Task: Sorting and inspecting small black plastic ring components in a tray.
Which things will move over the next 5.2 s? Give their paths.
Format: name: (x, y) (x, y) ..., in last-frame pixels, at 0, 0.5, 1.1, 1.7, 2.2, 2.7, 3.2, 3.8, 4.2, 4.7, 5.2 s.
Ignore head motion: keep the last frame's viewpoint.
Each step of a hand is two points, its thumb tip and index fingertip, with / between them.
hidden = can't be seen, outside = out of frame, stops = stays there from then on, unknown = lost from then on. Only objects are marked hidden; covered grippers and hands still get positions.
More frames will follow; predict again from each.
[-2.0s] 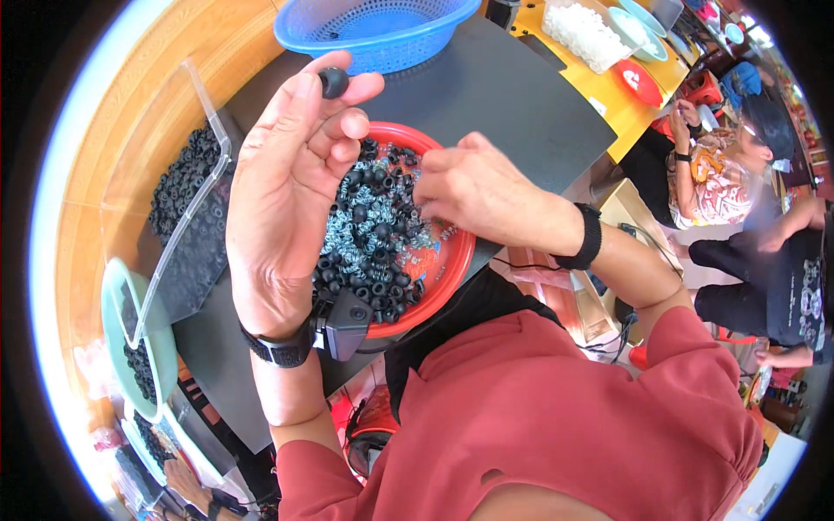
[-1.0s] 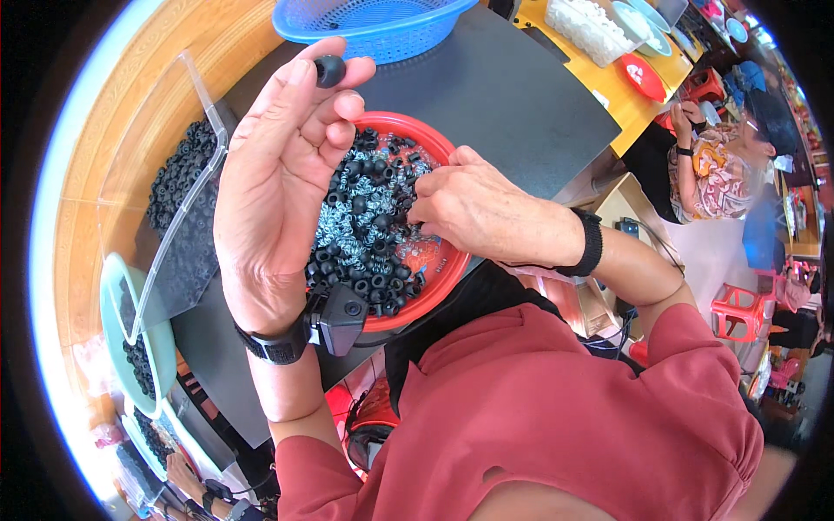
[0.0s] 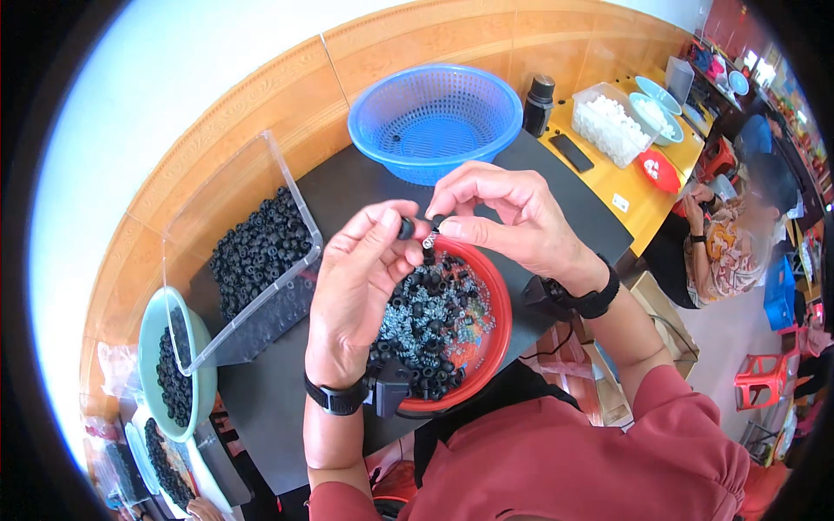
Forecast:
round black plastic shell: (404, 228) (410, 245) (398, 240) (410, 242) (413, 234) (419, 234) (421, 228) (439, 247) (474, 299) (483, 412) hidden
small black plastic ring insert: (438, 223) (418, 221) (400, 204) (412, 211) (428, 209) (426, 215) (421, 215) (438, 229) hidden hidden hidden
small metal spring: (429, 241) (417, 241) (407, 220) hidden hidden hidden hidden hidden hidden hidden hidden
left hand: (385, 212)/(412, 207) (400, 226)/(419, 219) (382, 225)/(396, 208) (403, 230)/(412, 214) (401, 232)/(415, 209) (412, 230)/(412, 187) (411, 225)/(409, 193) (426, 233)/(448, 226) (455, 290)/(467, 266) (457, 411)/(467, 381) (501, 511)/(496, 496)
right hand: (447, 233)/(436, 220) (428, 227)/(415, 211) (411, 205)/(391, 196) (424, 206)/(400, 204) (439, 212)/(419, 199) (440, 219)/(415, 207) (432, 244)/(418, 200) (437, 260)/(438, 207) (472, 308)/(482, 276) (487, 412)/(500, 394) (501, 496)/(492, 488)

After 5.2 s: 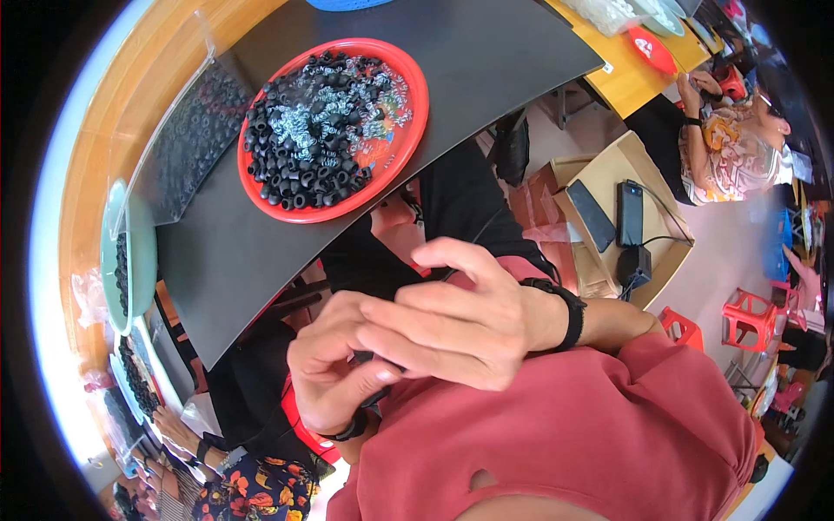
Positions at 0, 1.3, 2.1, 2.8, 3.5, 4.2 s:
left hand: (400, 374)/(398, 348) (454, 387)/(450, 353) (451, 378)/(444, 347) (444, 374)/(444, 344) (443, 361)/(443, 330) (431, 350)/(432, 324)
right hand: (403, 348)/(377, 326) (450, 349)/(428, 341) (449, 341)/(427, 328) (448, 339)/(420, 318) (449, 326)/(422, 299) (427, 319)/(402, 299)

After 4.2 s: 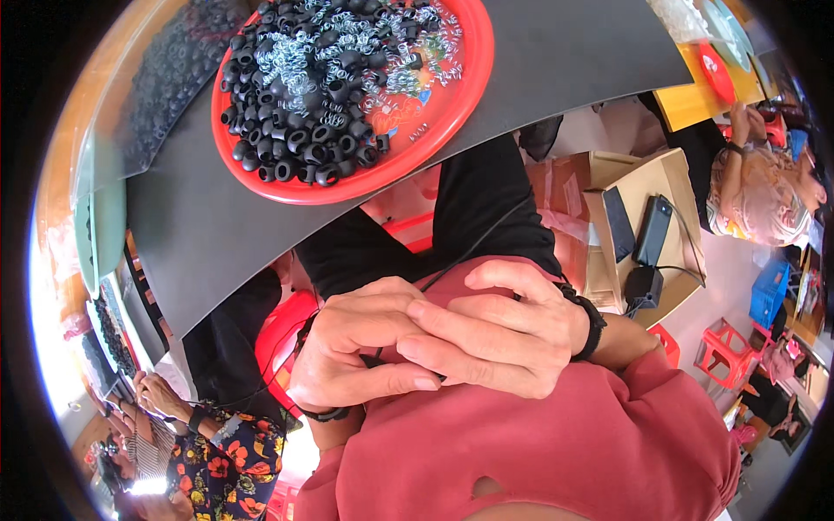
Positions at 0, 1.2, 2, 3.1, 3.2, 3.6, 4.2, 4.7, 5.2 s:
round black plastic shell: hidden (483, 364) (473, 362) (488, 343) (488, 342) (489, 333) (480, 342) (487, 337) (487, 337)
left hand: (436, 389)/(442, 359) (475, 384)/(481, 346) (465, 377)/(470, 346) (483, 362)/(484, 326) (483, 361)/(485, 325) (487, 351)/(487, 313) (475, 359)/(475, 324) (484, 355)/(486, 317) (483, 357)/(484, 318)
right hand: (436, 350)/(411, 329) (475, 346)/(461, 319) (476, 342)/(462, 317) (477, 336)/(471, 299) (477, 335)/(471, 298) (475, 324)/(473, 284) (472, 331)/(464, 298) (474, 327)/(473, 292) (475, 326)/(476, 291)

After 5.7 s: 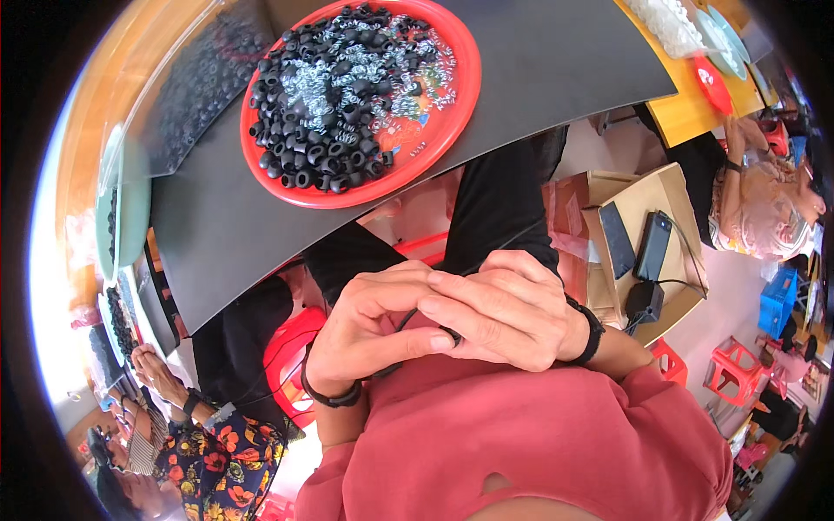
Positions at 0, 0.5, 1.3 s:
round black plastic shell: (452, 336) (430, 335) (425, 317)
left hand: (447, 351)/(452, 320) (424, 349)/(431, 320) (417, 320)/(423, 294)
right hand: (446, 328)/(433, 295) (428, 332)/(406, 296) (424, 309)/(399, 268)

